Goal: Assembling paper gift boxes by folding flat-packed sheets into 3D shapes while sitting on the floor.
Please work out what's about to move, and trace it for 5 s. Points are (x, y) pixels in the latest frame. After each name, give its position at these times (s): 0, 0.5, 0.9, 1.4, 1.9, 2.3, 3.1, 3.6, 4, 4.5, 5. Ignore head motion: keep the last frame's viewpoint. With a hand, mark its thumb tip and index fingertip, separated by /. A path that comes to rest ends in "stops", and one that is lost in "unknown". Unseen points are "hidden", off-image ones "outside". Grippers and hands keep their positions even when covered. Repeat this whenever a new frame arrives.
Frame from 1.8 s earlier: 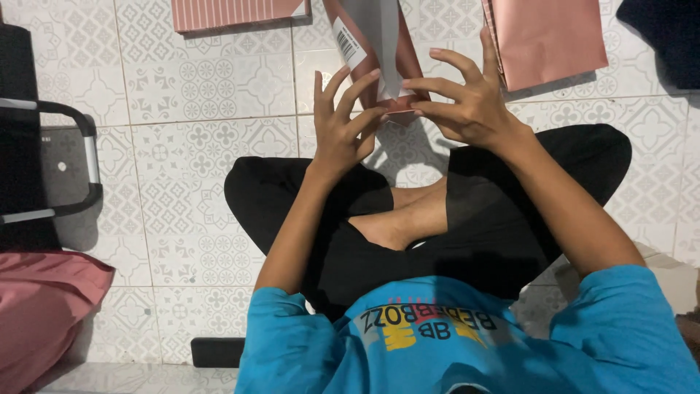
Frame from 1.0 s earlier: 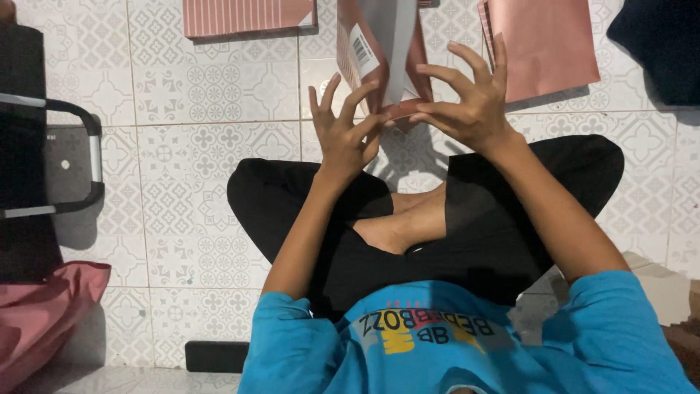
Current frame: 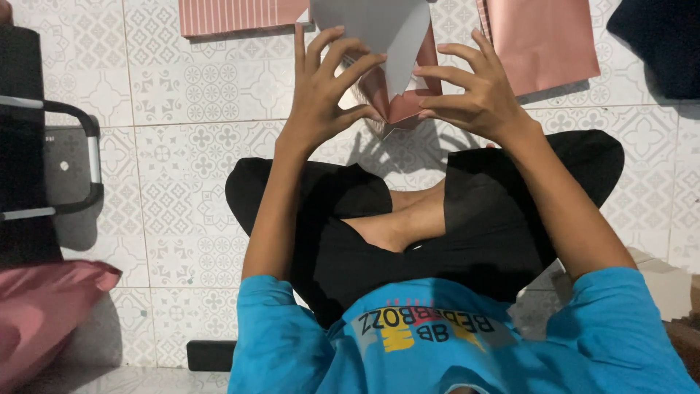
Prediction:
partly folded rose-gold paper gift box: (383, 57) (383, 53) (377, 53) (378, 52) (377, 53) (378, 54) (381, 50) (382, 48) (381, 47) (378, 45) (359, 50)
left hand: (389, 124)/(384, 62) (400, 119)/(390, 63) (397, 126)/(396, 68) (403, 113)/(395, 57) (403, 112)/(393, 50) (406, 113)/(395, 49) (368, 86)/(364, 71) (383, 91)/(387, 75) (374, 81)/(377, 79) (375, 88)/(378, 89) (367, 85)/(373, 83)
right hand: (419, 112)/(419, 96) (400, 117)/(403, 116) (403, 123)/(397, 121) (405, 120)/(401, 112) (401, 115)/(401, 111) (401, 114)/(399, 108) (383, 98)/(389, 77) (386, 95)/(388, 87) (391, 97)/(393, 83) (397, 99)/(392, 91) (404, 99)/(403, 95)

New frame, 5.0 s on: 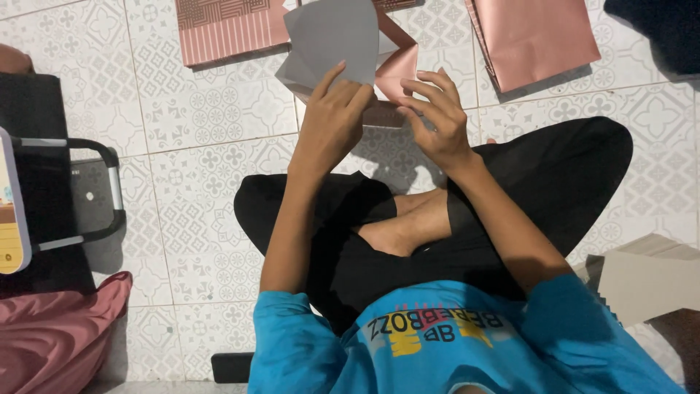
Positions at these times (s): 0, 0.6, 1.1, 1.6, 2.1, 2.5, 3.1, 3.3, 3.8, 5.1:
partly folded rose-gold paper gift box: (350, 68) (344, 74) (342, 93) (341, 106) (341, 104) (347, 109) (372, 79) (374, 79) (381, 70) (375, 69)
left hand: (360, 100)/(365, 98) (364, 106)/(371, 106) (382, 108)/(377, 114) (386, 120)/(383, 119) (374, 120)/(371, 134) (387, 145)/(391, 147) (304, 91)/(327, 83) (369, 134)/(354, 94) (382, 133)/(377, 122) (375, 127)/(368, 118)
right hand: (399, 109)/(398, 106) (400, 114)/(396, 112) (397, 116)/(397, 113) (394, 126)/(394, 126) (390, 128)/(392, 131) (409, 106)/(419, 72) (435, 108)/(421, 96) (415, 118)/(413, 115) (398, 115)/(395, 115) (390, 115)/(387, 110)

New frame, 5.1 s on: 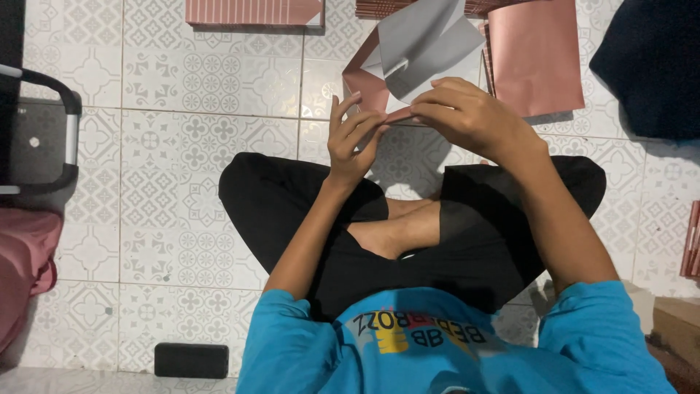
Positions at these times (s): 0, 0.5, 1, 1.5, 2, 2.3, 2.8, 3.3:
partly folded rose-gold paper gift box: (407, 66) (411, 65) (418, 64) (417, 65) (419, 63) (421, 63) (423, 61) (407, 92)
left hand: (389, 124)/(387, 114) (382, 125)/(379, 115) (372, 125)/(380, 118) (387, 123)/(387, 119) (394, 122)/(397, 115) (396, 120)/(398, 118) (398, 123)/(399, 119) (327, 94)/(336, 78)
right hand: (416, 115)/(414, 110) (419, 109)/(419, 105) (423, 111)/(418, 106) (424, 105)/(423, 101) (419, 104)/(422, 102) (416, 106)/(419, 104) (421, 107)/(428, 106) (495, 110)/(470, 82)

